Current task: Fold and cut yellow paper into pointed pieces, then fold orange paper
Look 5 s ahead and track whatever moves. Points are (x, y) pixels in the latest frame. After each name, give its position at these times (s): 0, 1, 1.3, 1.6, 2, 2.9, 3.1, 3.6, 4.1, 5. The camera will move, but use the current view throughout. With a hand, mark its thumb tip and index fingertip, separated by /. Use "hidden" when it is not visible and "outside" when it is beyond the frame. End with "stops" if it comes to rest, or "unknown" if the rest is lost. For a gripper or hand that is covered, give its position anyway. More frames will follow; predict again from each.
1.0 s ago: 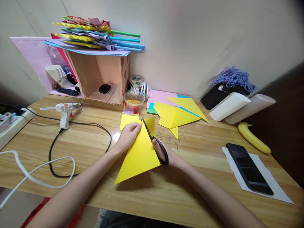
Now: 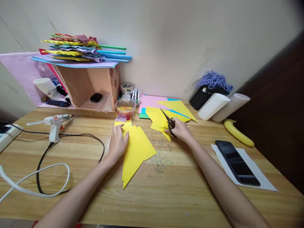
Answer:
black scissors: (169, 122) (169, 125) (156, 131) (161, 126) (152, 144) (152, 144) (152, 144) (151, 143) stops
pointed yellow paper sheet: (134, 151) (131, 159) stops
pointed yellow paper sheet: (161, 119) (151, 132) (142, 145) (131, 131) (119, 120) (127, 124) (126, 124) (126, 124) (129, 127) (130, 130)
left hand: (128, 132)/(125, 126) (150, 153)/(149, 133) (144, 140)/(146, 135) (128, 128)/(128, 127) (115, 119)/(116, 118) (123, 122)/(123, 121) (123, 122)/(123, 121) (122, 122)/(122, 121) (126, 124)/(126, 124) (129, 127)/(129, 130)
right hand: (166, 130)/(171, 125) (154, 127)/(160, 127) (147, 132)/(149, 133) (161, 121)/(154, 129) (152, 143)/(148, 152) (154, 141)/(148, 154) (154, 141)/(150, 154) (150, 144)/(151, 153) (151, 144)/(148, 154) (147, 145)/(148, 152)

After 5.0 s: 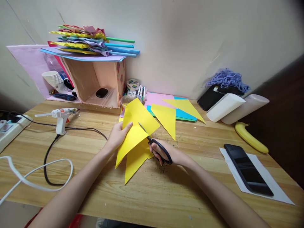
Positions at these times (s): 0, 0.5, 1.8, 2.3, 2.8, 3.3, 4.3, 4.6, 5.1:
black scissors: (154, 144) (154, 144) (154, 146) (152, 146) (152, 146) (152, 145) (150, 146) (148, 148) (149, 149)
pointed yellow paper sheet: (135, 127) (137, 132) (136, 135) (136, 143) (136, 144) (136, 148) (135, 156) (133, 157) (134, 161)
left hand: (134, 124)/(133, 127) (136, 125)/(134, 131) (138, 127)/(137, 132) (136, 126)/(135, 133) (136, 126)/(136, 133) (139, 127)/(137, 135) (137, 127)/(137, 135) (134, 125)/(133, 133) (135, 127)/(131, 134)
right hand: (152, 143)/(152, 151) (156, 141)/(150, 152) (148, 145)/(149, 151) (150, 146)/(151, 159) (147, 148)/(150, 156) (149, 145)/(149, 155) (145, 148)/(141, 153) (144, 150)/(143, 155) (148, 148)/(138, 157)

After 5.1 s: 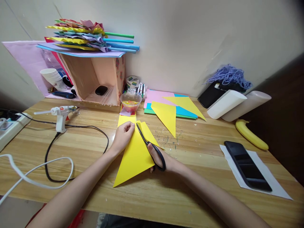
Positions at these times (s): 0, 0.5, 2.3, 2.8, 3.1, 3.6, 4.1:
black scissors: (149, 146) (149, 145) (188, 128) stops
pointed yellow paper sheet: (131, 173) (131, 173) (131, 173) (131, 173) (131, 173) (130, 168) (122, 154)
pointed yellow paper sheet: (134, 158) (134, 159) (139, 146) (139, 146) (139, 146) (135, 150) (128, 135)
bunch of yellow paper rectangles: hidden hidden (160, 137) (160, 137) (160, 137) (153, 134) (151, 134)
left hand: (135, 124)/(131, 132) (137, 126)/(132, 134) (132, 127)/(132, 124) (133, 130)/(134, 127) (137, 133)/(132, 125) (140, 139)/(133, 124) (130, 120)/(128, 122)
right hand: (148, 145)/(139, 155) (147, 143)/(136, 148) unknown

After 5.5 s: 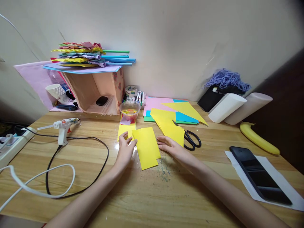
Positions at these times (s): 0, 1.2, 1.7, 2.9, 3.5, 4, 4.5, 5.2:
pointed yellow paper sheet: (173, 132) (173, 132) (173, 132) (178, 133) (167, 134) (174, 146) stops
pointed yellow paper sheet: (163, 117) (163, 117) (163, 117) (163, 117) (163, 117) (163, 117) (178, 124) (157, 123)
bunch of yellow paper rectangles: (147, 148) (161, 155) (142, 132) (130, 129) stops
left hand: (137, 140)/(128, 133) (146, 150)/(150, 139) (127, 113)/(128, 116) (166, 135)/(163, 130) (154, 128)/(151, 124) (168, 137)/(169, 138) (172, 130)/(172, 131) (153, 128)/(153, 126)
right hand: (159, 145)/(156, 138) (156, 150)/(155, 141) (146, 135)/(144, 131) (181, 143)/(182, 135) (178, 143)/(179, 134) (182, 138)/(180, 139) (194, 139)/(195, 139) (193, 139)/(194, 134)

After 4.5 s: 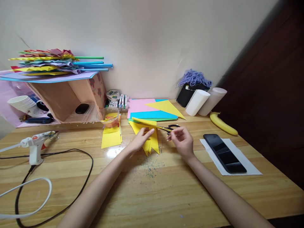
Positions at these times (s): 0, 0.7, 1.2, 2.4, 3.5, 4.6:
black scissors: (171, 129) (170, 130) (171, 131) (166, 147) (164, 146) (164, 145)
pointed yellow paper sheet: (148, 124) (137, 125) (142, 119) (148, 118) (148, 119) (149, 121)
left hand: (152, 130)/(154, 130) (137, 130)/(137, 128) (138, 123)/(137, 120) (144, 125)/(141, 120) (143, 124)/(140, 120) (144, 125)/(143, 122)
right hand: (171, 134)/(172, 134) (173, 134)/(174, 130) (173, 136)/(174, 133) (173, 143)/(158, 155) (169, 144)/(161, 153) (164, 143)/(161, 153)

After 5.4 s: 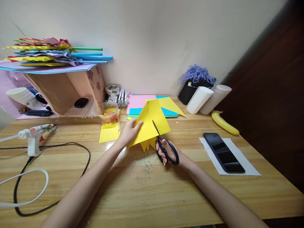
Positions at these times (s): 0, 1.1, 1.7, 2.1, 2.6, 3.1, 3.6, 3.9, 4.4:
pointed yellow paper sheet: (150, 123) (150, 127) (150, 131) (150, 131) (146, 141) (146, 142) (147, 145) (146, 145) (146, 153)
left hand: (144, 122)/(145, 123) (146, 124)/(147, 125) (149, 126)/(149, 131) (150, 126)/(149, 130) (147, 124)/(145, 133) (148, 125)/(145, 134) (151, 127)/(150, 136) (150, 127)/(149, 135) (148, 125)/(145, 134)
right hand: (163, 140)/(157, 149) (161, 139)/(157, 149) (166, 138)/(158, 149) (163, 139)/(158, 148) (165, 141)/(159, 157) (160, 143)/(160, 154) (163, 142)/(162, 158) (159, 143)/(160, 153) (160, 145)/(155, 158)

